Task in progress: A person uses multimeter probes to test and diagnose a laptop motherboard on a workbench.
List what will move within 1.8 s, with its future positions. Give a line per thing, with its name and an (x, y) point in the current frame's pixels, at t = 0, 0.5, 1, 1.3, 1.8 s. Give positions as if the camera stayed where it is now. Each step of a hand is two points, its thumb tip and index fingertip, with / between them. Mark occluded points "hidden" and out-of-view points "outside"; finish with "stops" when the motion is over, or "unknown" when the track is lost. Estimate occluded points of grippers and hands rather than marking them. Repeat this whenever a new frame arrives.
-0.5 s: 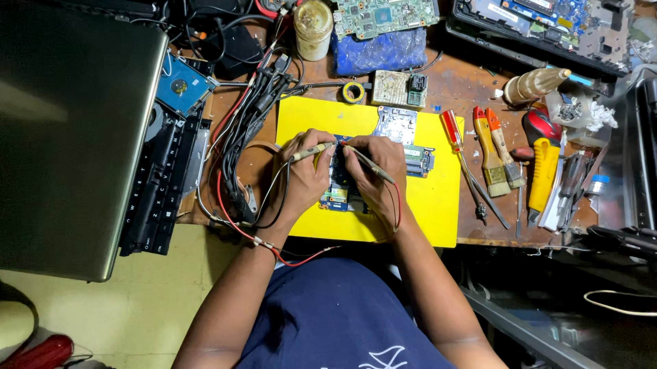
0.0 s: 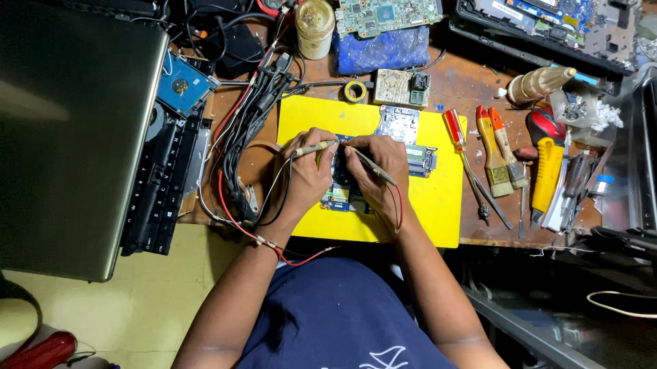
beige multimeter probe with red lead: (374, 166) (373, 166) (373, 167) (373, 165) (401, 175)
right hand: (349, 149)/(349, 145) (349, 149)/(348, 145) (349, 149)/(349, 145) (350, 148)/(349, 145) (384, 140)/(380, 127)

